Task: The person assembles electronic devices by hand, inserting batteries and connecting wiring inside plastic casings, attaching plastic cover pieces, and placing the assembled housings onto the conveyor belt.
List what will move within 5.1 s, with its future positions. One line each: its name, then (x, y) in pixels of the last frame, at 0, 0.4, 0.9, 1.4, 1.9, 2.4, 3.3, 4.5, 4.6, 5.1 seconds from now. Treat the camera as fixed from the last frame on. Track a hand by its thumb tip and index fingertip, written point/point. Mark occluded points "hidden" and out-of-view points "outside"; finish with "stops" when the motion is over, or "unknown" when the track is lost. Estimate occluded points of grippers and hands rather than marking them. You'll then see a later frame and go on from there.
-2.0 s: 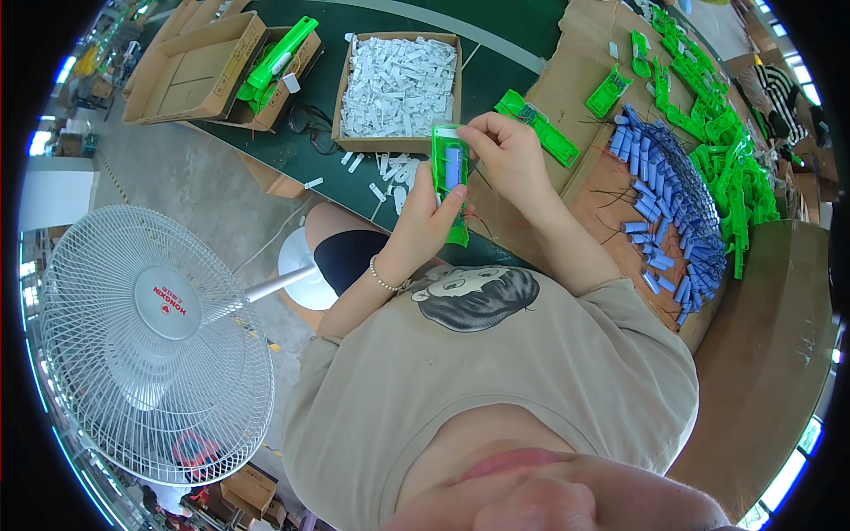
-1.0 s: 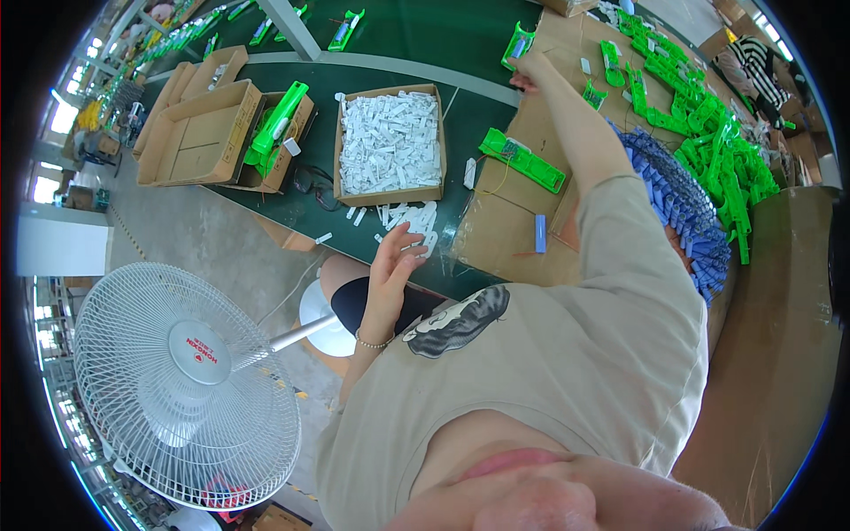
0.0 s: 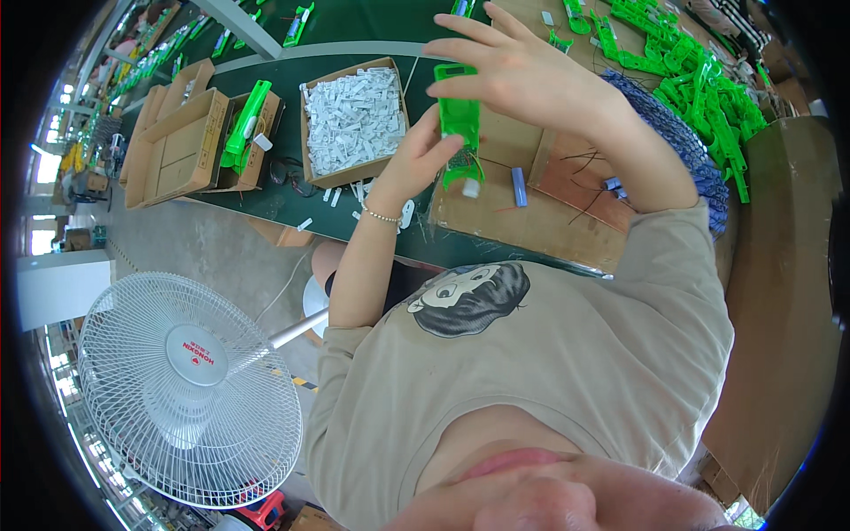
green plastic casing: (460, 122) (350, 113) (379, 117) (416, 143) (442, 164) (437, 217) (416, 173) (418, 180) (412, 183) (356, 209)
blue cylindrical battery: (519, 187) (519, 187) (519, 187) (519, 187) (519, 187) (519, 187) (519, 187) (411, 178) (399, 180) (332, 205)
white wired light panel: (471, 189) (436, 221) (489, 174) (434, 127) (425, 129) (435, 169) hidden hidden hidden hidden
left hand: (466, 142)/(467, 107) (352, 128)/(351, 95) (386, 145)/(371, 111) (415, 169)/(420, 143) (447, 187)/(425, 144) (440, 195)/(434, 156) (425, 189)/(416, 165) (437, 204)/(420, 174) (436, 205)/(417, 175) (380, 217)/(375, 199)
right hand: (479, 96)/(430, 73) (442, 195)/(403, 180) (492, 165)/(461, 143) (452, 140)/(452, 158) (444, 159)/(440, 137) (453, 155)/(429, 159) (435, 210)/(448, 208) (428, 182)/(430, 150) (421, 179)/(427, 144) (364, 199)/(364, 165)

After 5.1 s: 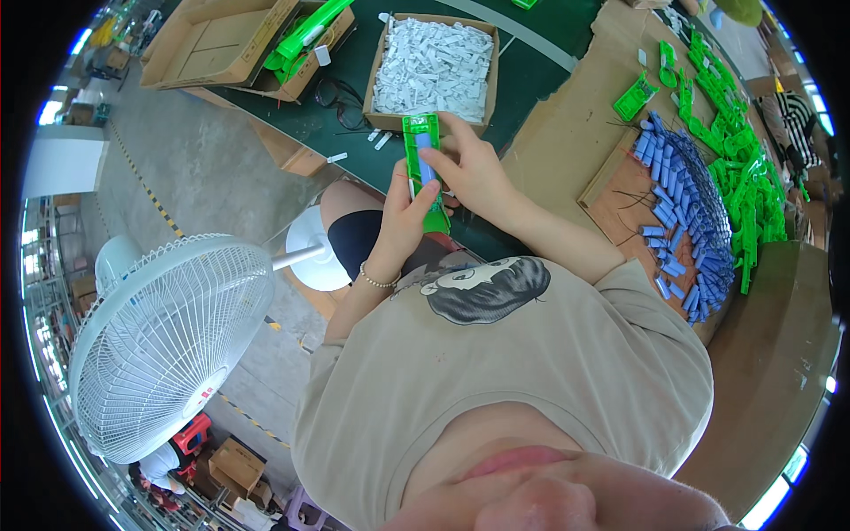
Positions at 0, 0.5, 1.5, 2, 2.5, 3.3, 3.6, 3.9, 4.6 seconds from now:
green plastic casing: (424, 166) (388, 173) (372, 177) (406, 130) (468, 146) (505, 168) (504, 173) (506, 194) (562, 3)
blue cylindrical battery: (425, 157) (378, 171) (360, 173) (404, 135) (478, 150) (523, 165) (523, 168) (522, 190) (571, 6)
small white plastic clip: hidden hidden hidden (459, 142) (493, 163) (514, 132) (510, 133) (514, 158) hidden
left hand: (436, 181)/(433, 159) (412, 191)/(395, 165) (390, 187)/(382, 168) (445, 154)/(417, 124) (483, 179)/(469, 145) (504, 187)/(501, 161) (496, 190)/(497, 165) (487, 201)/(495, 180) (462, 203)/(468, 179)
right hand: (429, 157)/(437, 120) (392, 177)/(388, 147) (400, 90)/(390, 88) (455, 153)/(450, 142) (508, 172)/(519, 170) (526, 140)/(519, 153) (523, 140)/(530, 153) (527, 154)/(520, 144) (549, 21)/(549, 29)

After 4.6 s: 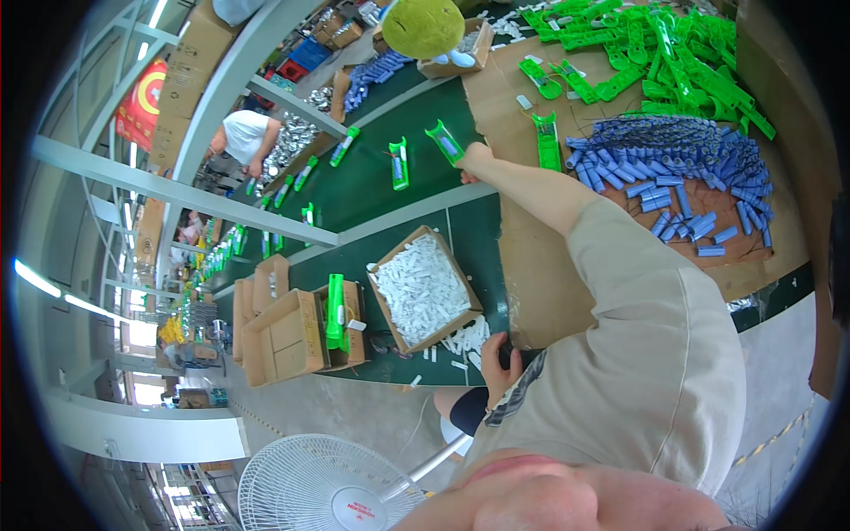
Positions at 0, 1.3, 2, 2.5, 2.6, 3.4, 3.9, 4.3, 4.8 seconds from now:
green plastic casing: (446, 143) (413, 188) stops
blue cylindrical battery: (448, 145) (423, 174) stops
left hand: (515, 351)/(504, 336) (777, 453)/(792, 436) (552, 502)/(557, 487) outside outside outside outside (459, 508)/(458, 506) (527, 369)/(526, 356)
right hand: (456, 165)/(462, 170) (627, 214)/(623, 210) (617, 236)/(614, 233) (614, 233)/(610, 228) (616, 236)/(612, 232) (618, 237)/(615, 232) (617, 236)/(614, 232) (563, 166)/(552, 155) (548, 135)/(544, 139)

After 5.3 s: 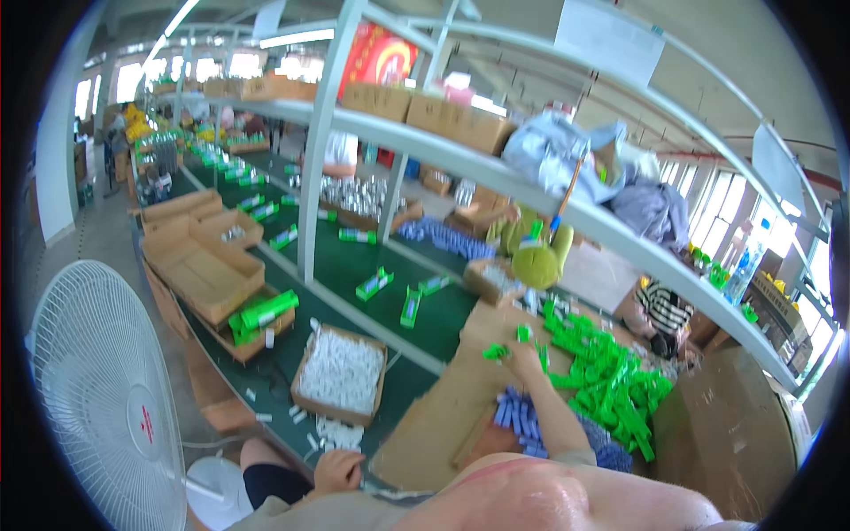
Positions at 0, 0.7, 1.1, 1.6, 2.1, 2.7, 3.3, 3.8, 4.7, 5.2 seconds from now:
green plastic casing: (506, 348) (525, 342) (441, 413) (407, 401) (363, 372) (407, 428) (422, 439) (410, 475) (403, 429) (397, 426)
white wired light panel: hidden hidden (413, 478) (421, 480) (412, 471) (431, 424) (420, 419) (416, 444) hidden hidden
left hand: (358, 465)/(362, 459) (354, 444)/(356, 437) (389, 446)/(396, 417) (402, 428)/(412, 406) (365, 403)/(368, 384) (394, 453)/(403, 434) (412, 456)/(409, 423) (413, 456)/(414, 426) (401, 450)/(400, 419) (400, 444)/(399, 421)
right hand: (506, 359)/(507, 349) (521, 360)/(529, 348) (439, 436)/(447, 418) (415, 434)/(430, 394) (413, 471)/(404, 439) (439, 426)/(434, 444) (432, 432)/(434, 418) (428, 443)/(412, 438) (417, 438)/(417, 442) (405, 456)/(410, 460)

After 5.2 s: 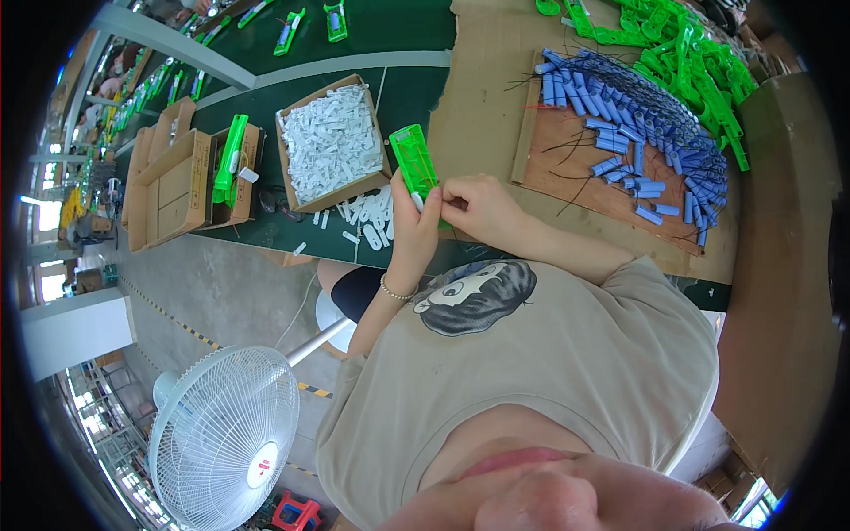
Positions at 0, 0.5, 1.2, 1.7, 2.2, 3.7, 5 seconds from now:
green plastic casing: (417, 170) (424, 177) (419, 183) (409, 181) (385, 222) (348, 236) (344, 243)
blue cylindrical battery: (549, 90) (548, 89) (465, 164) (415, 187) (380, 219) (342, 235) (340, 239)
small white plastic clip: hidden hidden hidden hidden hidden (378, 175) (345, 171)
left hand: (432, 191)/(417, 162) (436, 199)/(428, 171) (434, 200)/(423, 170) (431, 204)/(409, 168) (414, 224)/(401, 201) (374, 234)/(361, 214) (367, 238)/(354, 222)
right hand: (441, 207)/(452, 207) (538, 85)/(546, 87) (472, 158)/(466, 137) (423, 181)/(429, 167) (391, 200)/(384, 187) (385, 184)/(376, 178) (355, 172)/(349, 166)

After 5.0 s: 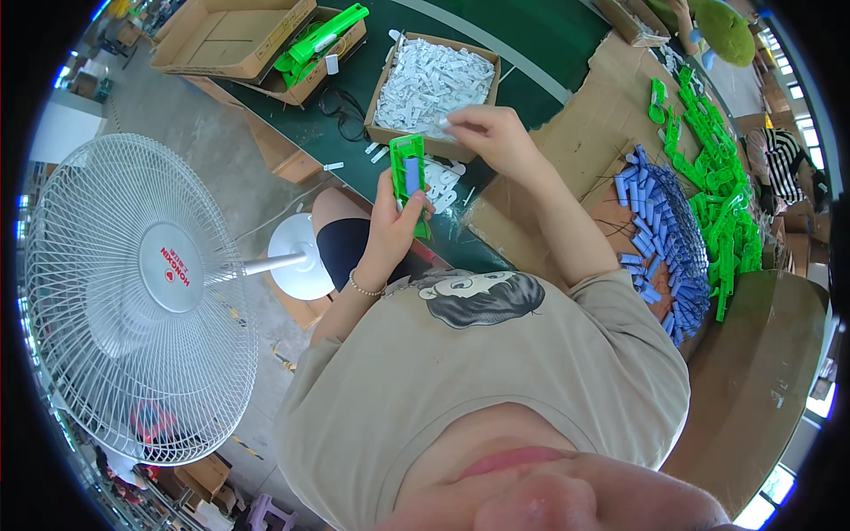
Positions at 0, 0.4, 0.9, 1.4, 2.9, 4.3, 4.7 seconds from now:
green plastic casing: (410, 183) (456, 185) (513, 138) (575, 39) (559, 33) stops
green plastic casing: (657, 101) (657, 101) (657, 101) (657, 101) (528, 191) (465, 126) (506, 165)
blue cylindrical battery: (413, 177) (459, 182) (525, 124) (573, 40) (559, 32) stops
small white plastic clip: (445, 123) (454, 153) hidden hidden hidden hidden hidden
white wired light panel: hidden hidden hidden hidden hidden (574, 153) (526, 119)
left hand: (420, 193)/(414, 171) (455, 202)/(447, 176) (443, 205)/(447, 176) (439, 227)/(441, 202) (522, 209)/(537, 157) (462, 152)/(471, 123) (500, 199)/(509, 165)
right hand: (455, 130)/(451, 122) (468, 157)/(473, 153) (511, 107)/(503, 111) (553, 52)/(556, 65) (570, 197)/(567, 173) (565, 167)/(539, 160) (535, 153)/(529, 156)

